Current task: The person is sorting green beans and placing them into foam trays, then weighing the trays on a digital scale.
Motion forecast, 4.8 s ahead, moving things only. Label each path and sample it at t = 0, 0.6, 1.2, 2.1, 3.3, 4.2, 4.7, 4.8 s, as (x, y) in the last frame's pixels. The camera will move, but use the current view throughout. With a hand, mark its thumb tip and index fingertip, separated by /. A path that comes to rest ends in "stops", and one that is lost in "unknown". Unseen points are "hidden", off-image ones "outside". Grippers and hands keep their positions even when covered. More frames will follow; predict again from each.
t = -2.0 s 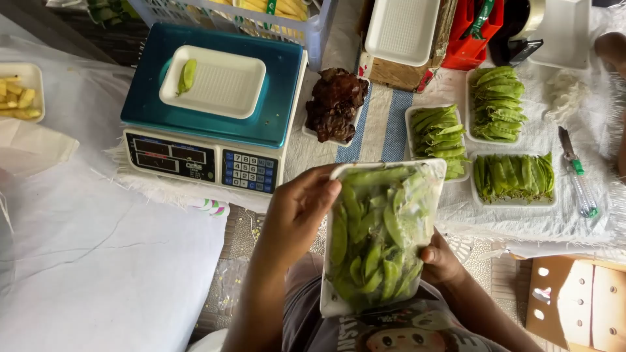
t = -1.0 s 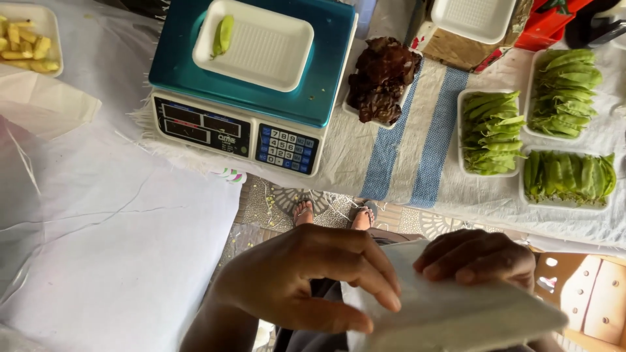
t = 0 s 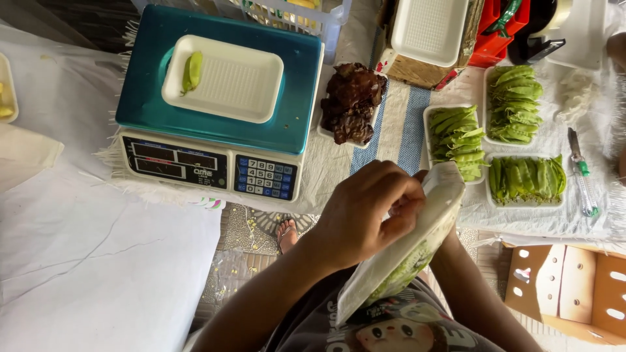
plastic-wrapped tray of green pods: (406, 249) (393, 236) (368, 234) (358, 245) (290, 253) (263, 253) (246, 255) (247, 254)
left hand: (417, 206)/(413, 204) (386, 129)/(393, 120) (383, 130)/(382, 141) (409, 179)/(392, 172) (329, 157)/(304, 169) (331, 163)/(308, 182) (272, 175)/(271, 183) (252, 176)/(258, 184)
right hand: (379, 184)/(403, 209) (449, 151)/(403, 158) (422, 167)/(392, 184) (398, 184)/(384, 211) (341, 207)/(300, 213) (322, 223)/(291, 220) (308, 231)/(271, 225) (308, 231)/(272, 225)

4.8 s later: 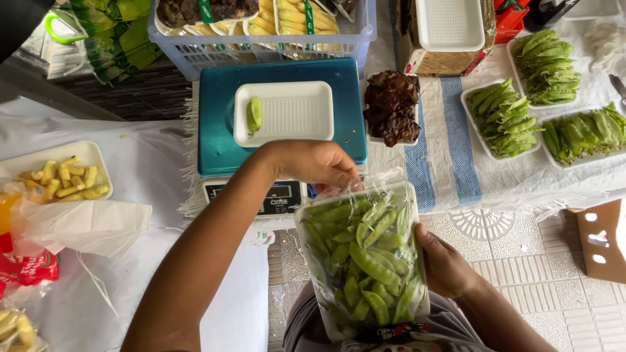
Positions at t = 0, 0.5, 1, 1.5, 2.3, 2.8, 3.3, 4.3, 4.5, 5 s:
plastic-wrapped tray of green pods: (363, 260) (367, 264) (371, 258) (385, 239) (431, 193) (434, 184) (451, 172) (480, 165) (485, 158) (481, 150)
left hand: (357, 185)/(353, 194) (332, 170)/(326, 183) (306, 179)/(318, 178) (367, 178)/(366, 172) (416, 156)/(411, 155) (418, 104)/(426, 119) (429, 103)/(436, 117) (458, 100)/(458, 115) (462, 97)/(460, 113) (466, 91)/(462, 98)
right hand: (415, 225)/(371, 230) (421, 229)/(373, 237) (423, 225)/(376, 235) (441, 168)/(382, 177) (459, 129)/(422, 143) (465, 103)/(423, 117) (474, 92)/(474, 90) (498, 142)/(486, 140) (504, 138)/(496, 145) (507, 142)/(500, 136)

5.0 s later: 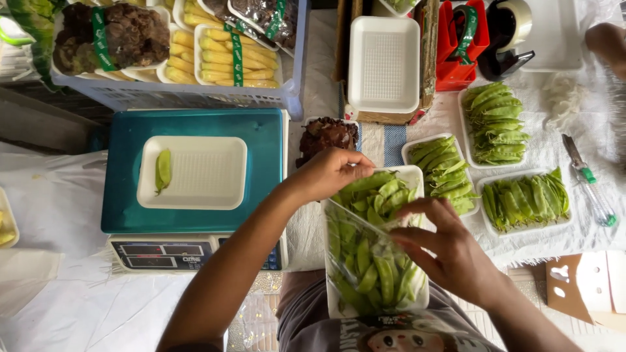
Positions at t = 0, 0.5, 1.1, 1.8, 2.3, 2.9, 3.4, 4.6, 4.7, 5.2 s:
plastic-wrapped tray of green pods: (375, 242) (405, 233) (397, 245) (393, 243) stops
small bunch of green pods: hidden hidden hidden hidden (349, 215) (324, 232) (316, 224) (115, 192) (109, 192) (119, 186)
left hand: (372, 170)/(376, 171) (359, 202)/(364, 199) (362, 231)/(349, 220) (361, 235)/(351, 217) (346, 229)/(350, 217) (316, 228)/(325, 218) (303, 224)/(307, 209) (117, 187)/(120, 182) (113, 187)/(115, 184) (135, 184)/(136, 178)
right hand: (395, 244)/(389, 236) (467, 237)/(454, 225) (446, 246)/(447, 239) (440, 245)/(442, 237) (438, 243)/(443, 235) (349, 229)/(346, 194) (358, 192)/(363, 184) (196, 161)/(191, 156) (192, 162)/(190, 159) (143, 186)/(128, 171)

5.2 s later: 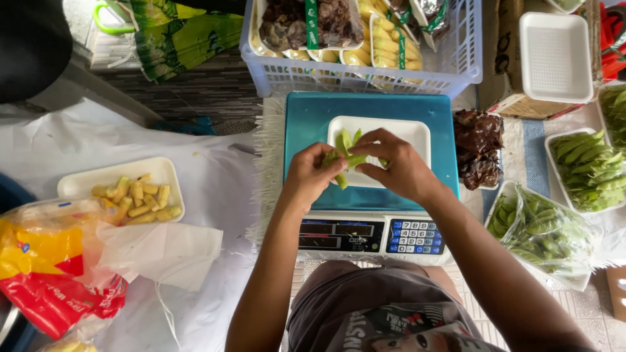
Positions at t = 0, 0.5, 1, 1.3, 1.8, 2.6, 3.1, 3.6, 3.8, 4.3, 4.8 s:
small bunch of green pods: (339, 162) (347, 139) (369, 154) (361, 150) (361, 153) (367, 153) (361, 155) stops
left hand: (348, 161)/(343, 156) (353, 129)/(348, 119) (355, 160)/(370, 155) (337, 135)/(357, 123) (370, 128)/(363, 118) (338, 152)/(361, 141) (359, 150)/(377, 133) (359, 174)/(371, 158) (352, 177)/(362, 160) (403, 171)/(407, 149) (329, 158)/(327, 157)
right hand: (359, 163)/(349, 148) (380, 159)/(381, 156) (389, 148)/(385, 129) (391, 146)/(389, 130) (372, 150)/(371, 143) (449, 136)/(443, 132) (449, 186)/(446, 180) (433, 189)/(430, 186) (443, 189)/(438, 189) (476, 183)/(475, 190) (437, 168)/(424, 166)

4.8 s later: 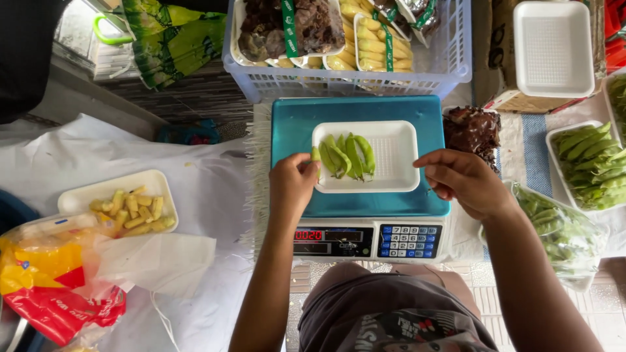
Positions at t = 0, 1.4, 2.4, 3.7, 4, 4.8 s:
plastic-wrapped tray of green pods: (548, 235) (534, 239) (541, 234) (549, 236) stops
handful of green pods: hidden hidden (492, 221) (447, 153) (405, 153) (364, 145)
left hand: (318, 163)/(317, 161) (486, 235)/(493, 214) (498, 217)/(507, 213) (441, 163)/(439, 142) (399, 162)/(395, 141) (364, 157)/(362, 143)
right hand: (428, 171)/(415, 168) (588, 252)/(582, 252) (585, 253)/(581, 251) (452, 194)/(447, 186) (436, 208)/(432, 197) (481, 176)/(473, 170)

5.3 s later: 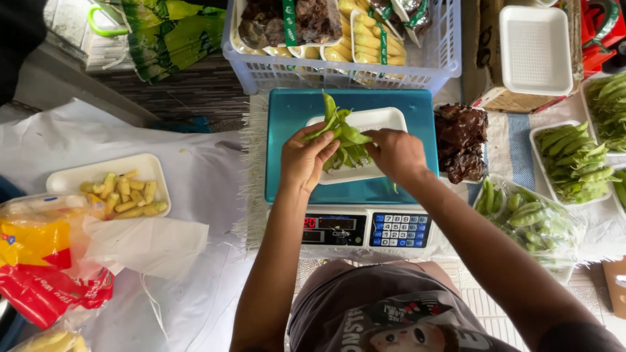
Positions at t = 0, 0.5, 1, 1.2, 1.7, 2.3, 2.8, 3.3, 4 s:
handful of green pods: (335, 125) (339, 122) (348, 124) (350, 122) (354, 126) (353, 128) (357, 127) (369, 126) (360, 132)
single green pod: (392, 182) (386, 154) (378, 145) stops
left hand: (333, 133)/(326, 124) (334, 129)/(327, 120) (344, 132)/(338, 121) (347, 130)/(342, 120) (352, 136)/(348, 125) (347, 132)/(345, 125) (354, 130)/(349, 123) (365, 132)/(359, 123) (342, 125)/(346, 122)
right hand: (368, 145)/(364, 136) (384, 129)/(374, 136) (403, 119)/(393, 108) (397, 157)/(385, 149) (390, 137)/(385, 132) (395, 118)/(391, 114) (386, 125)/(383, 123) (382, 125)/(385, 122) (381, 113)/(384, 109)

